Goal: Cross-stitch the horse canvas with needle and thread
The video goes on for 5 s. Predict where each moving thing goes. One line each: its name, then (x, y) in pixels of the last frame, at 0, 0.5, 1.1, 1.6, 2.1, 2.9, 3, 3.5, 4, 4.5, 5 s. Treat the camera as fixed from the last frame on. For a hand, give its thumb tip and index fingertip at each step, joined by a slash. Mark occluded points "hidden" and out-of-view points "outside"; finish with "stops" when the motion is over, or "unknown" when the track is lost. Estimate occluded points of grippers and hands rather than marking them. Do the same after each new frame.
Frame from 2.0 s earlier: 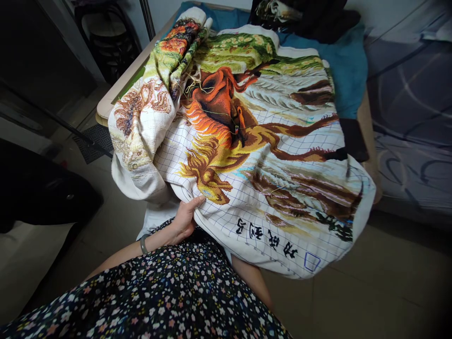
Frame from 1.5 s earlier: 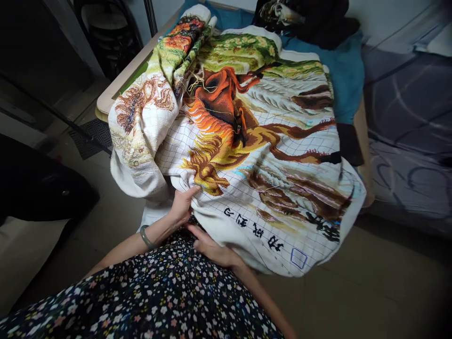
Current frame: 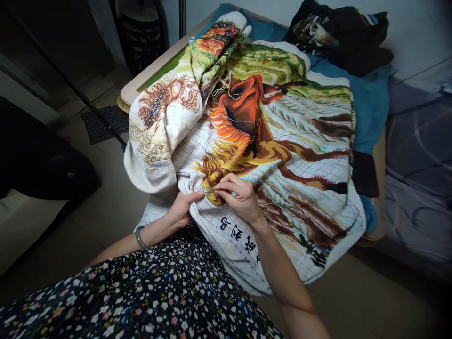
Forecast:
needle with thread: (214, 190) (210, 192) (208, 191) (209, 190) (209, 191) (206, 191) (206, 191) (208, 190) (209, 188) (203, 191) (201, 194)
left hand: (207, 193)/(205, 178) (208, 193)/(206, 179) (209, 194)/(206, 180) (210, 194)/(207, 180) (210, 194)/(209, 181) (209, 196)/(204, 181) (210, 195)/(204, 181) (211, 193)/(205, 177) (211, 194)/(207, 177) (205, 192)/(203, 191) (205, 189)/(205, 186)
right hand: (217, 189)/(213, 191) (216, 192)/(209, 194) (213, 189)/(211, 193) (212, 186)/(213, 190) (212, 187)/(212, 192) (211, 189)/(209, 193) (212, 188)/(208, 193) (213, 186)/(210, 194) (214, 185)/(211, 193) (208, 192)/(205, 194) (201, 205)/(199, 205)

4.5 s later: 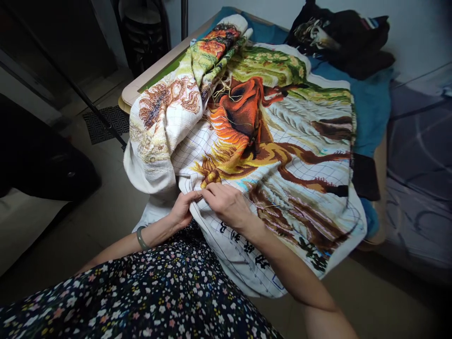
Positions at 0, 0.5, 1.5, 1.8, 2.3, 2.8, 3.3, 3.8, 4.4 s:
needle with thread: (202, 192) (199, 195) (212, 195) (211, 193) (209, 193) (209, 191) (210, 192) (218, 189) (209, 193)
left hand: (204, 193)/(202, 192) (204, 190)/(204, 187) (208, 198)/(205, 179) stops
right hand: (207, 194)/(204, 195) (200, 207)/(198, 206) (218, 197)/(211, 197) (215, 196)/(214, 200) (215, 191)/(211, 194) (216, 189)/(209, 194) (216, 190)/(214, 196) (220, 187)/(217, 189) (216, 190)/(213, 195)

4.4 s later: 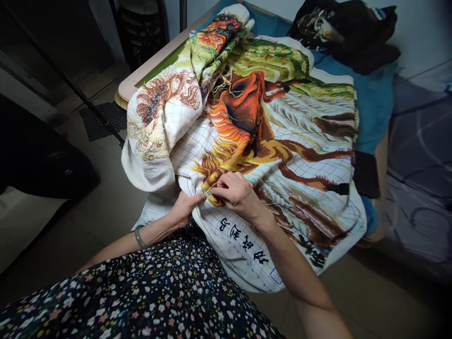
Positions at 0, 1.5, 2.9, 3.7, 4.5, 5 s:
needle with thread: (209, 191) (207, 191) (207, 189) (192, 226) (214, 195) (212, 193)
right hand: (216, 188)/(212, 194) (212, 188)/(210, 193) (211, 188)/(208, 193) (195, 231)/(193, 231) (221, 197)/(213, 197) (217, 191)/(213, 195)

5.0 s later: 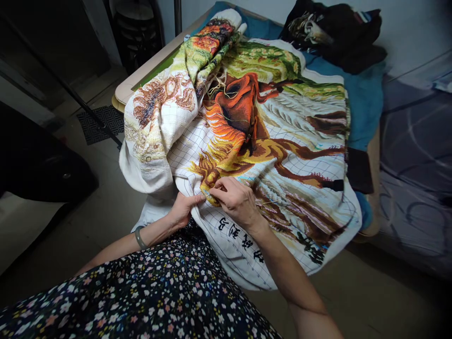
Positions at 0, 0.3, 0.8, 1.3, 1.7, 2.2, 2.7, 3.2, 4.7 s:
needle with thread: (209, 192) (207, 190) (206, 190) (202, 201) (201, 232) (225, 195) (228, 190) (224, 194) (226, 193)
left hand: (209, 196)/(204, 176) (209, 195)/(204, 175) (208, 196)/(205, 177) (206, 195)/(205, 183) (206, 194)/(203, 181) (205, 193)/(204, 181) (191, 191)/(186, 187) (203, 200)/(205, 197) (209, 196)/(207, 182)
right hand: (214, 191)/(210, 195) (212, 189)/(208, 194) (213, 192)/(205, 193) (206, 212)/(200, 213) (205, 238)/(200, 242) (232, 195)/(231, 197) (237, 186)/(234, 190) (235, 190)/(231, 193) (227, 193)/(227, 193)

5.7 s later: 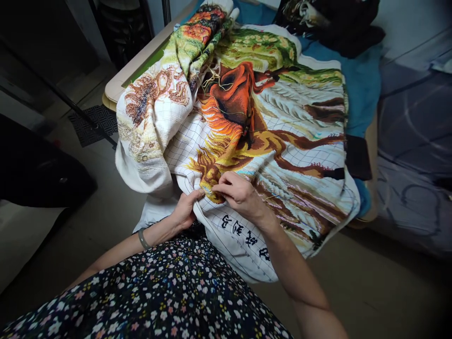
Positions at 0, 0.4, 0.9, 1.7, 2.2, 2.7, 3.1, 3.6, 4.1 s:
needle with thread: (211, 188) (209, 191) (209, 192) (209, 189) (208, 189) (205, 191) (194, 218) (224, 193) (214, 194)
left hand: (207, 190)/(206, 187) (207, 190)/(208, 187) (210, 196)/(210, 183) (210, 195)/(211, 181) (209, 195)/(211, 186) (208, 193)/(207, 193) (207, 192)/(206, 194) (212, 198)/(211, 182) (210, 196)/(212, 184)
right hand: (220, 188)/(210, 191) (217, 188)/(212, 193) (213, 189)/(214, 195) (215, 186)/(209, 192) (214, 186)/(208, 193) (208, 193)/(206, 193) (197, 226)/(196, 227) (228, 195)/(223, 194) (224, 193)/(215, 196)

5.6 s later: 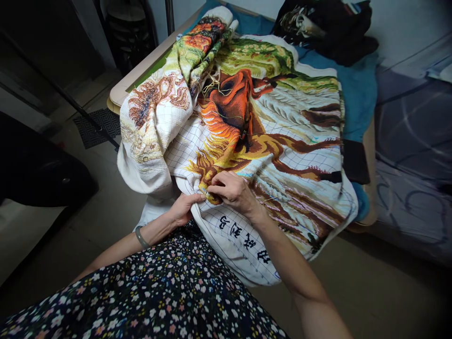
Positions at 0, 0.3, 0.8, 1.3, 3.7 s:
horse cross-stitch canvas: (238, 149) (238, 149) (238, 149) (238, 148) (251, 147)
needle with thread: (206, 190) (206, 190) (202, 193) (202, 211) hidden
left hand: (208, 197)/(210, 184) (208, 197)/(210, 187) (203, 194)/(202, 196) (205, 196)/(206, 188) (208, 194)/(200, 180)
right hand: (210, 187)/(206, 190) (211, 187)/(207, 192) (206, 197)/(202, 194) (207, 227)/(198, 225) unknown

